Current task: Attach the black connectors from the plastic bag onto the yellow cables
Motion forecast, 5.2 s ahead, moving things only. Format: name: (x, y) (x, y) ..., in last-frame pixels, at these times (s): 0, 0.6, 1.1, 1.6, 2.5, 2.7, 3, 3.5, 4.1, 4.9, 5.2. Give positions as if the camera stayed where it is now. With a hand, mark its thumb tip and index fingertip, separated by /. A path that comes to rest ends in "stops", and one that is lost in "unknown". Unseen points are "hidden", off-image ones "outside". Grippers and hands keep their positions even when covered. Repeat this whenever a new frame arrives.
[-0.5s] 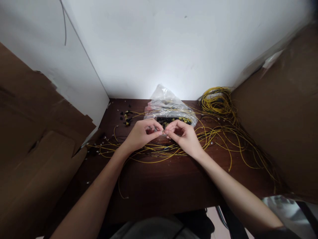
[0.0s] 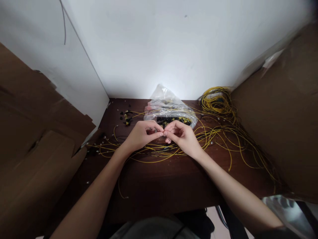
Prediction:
yellow and black cable: (171, 134) (172, 128) (171, 133) (170, 134) (185, 131) (178, 130) (171, 136) (177, 131) (184, 120) (192, 123) (191, 122)
black and yellow connector: (162, 132) (163, 131) (164, 131) (163, 133) (165, 134) (165, 134) (166, 135) (157, 122) (142, 117) (139, 123) (139, 125)
left hand: (163, 133)/(164, 134) (129, 105)/(127, 110) (165, 131)/(165, 132) (165, 135)/(165, 134) (136, 109)/(136, 111) (152, 116)/(151, 118) (169, 134)/(172, 134) (159, 120)/(162, 119) (138, 110)/(141, 107) (124, 108)/(124, 104) (124, 108)/(125, 104)
right hand: (164, 134)/(166, 132) (170, 126)/(169, 130) (165, 133)/(164, 137) (167, 133)/(166, 136) (185, 131)/(186, 137) (178, 130)/(176, 137) (166, 141)/(165, 147) (178, 133)/(178, 138) (206, 114)/(205, 120) (240, 108)/(237, 113) (234, 108)/(232, 113)

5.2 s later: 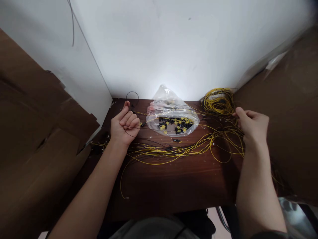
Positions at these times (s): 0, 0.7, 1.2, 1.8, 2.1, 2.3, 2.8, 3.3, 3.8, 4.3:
yellow and black cable: (194, 122) (199, 119) (200, 120) (201, 120) (201, 118) (201, 118) (201, 116) (189, 120) (181, 125) (177, 131)
black and yellow connector: (143, 124) (144, 118) (155, 119) (153, 120) (142, 122) (135, 120) (133, 117) (129, 114) stops
left hand: (128, 107)/(129, 104) (141, 111)/(144, 107) (156, 117)/(159, 117) (151, 122)/(156, 121) (145, 123)/(144, 123) (139, 120)/(137, 122) (141, 113)/(143, 114) (159, 125)/(160, 126) (158, 125)/(162, 128) (157, 127)/(161, 130)
right hand: (236, 109)/(234, 114) (279, 112)/(280, 111) (280, 105)/(285, 103) (276, 120)/(275, 108) (278, 117)/(275, 108) (278, 115)/(267, 107) (262, 106)/(271, 98) (188, 122)/(186, 120) (181, 128)/(177, 128) (178, 133)/(174, 135)

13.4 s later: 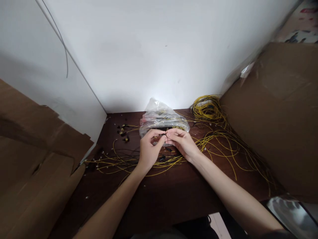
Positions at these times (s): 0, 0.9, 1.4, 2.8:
left hand: (165, 136)/(166, 133) (159, 137)/(163, 134) (161, 138)/(165, 135) (163, 139)/(167, 137)

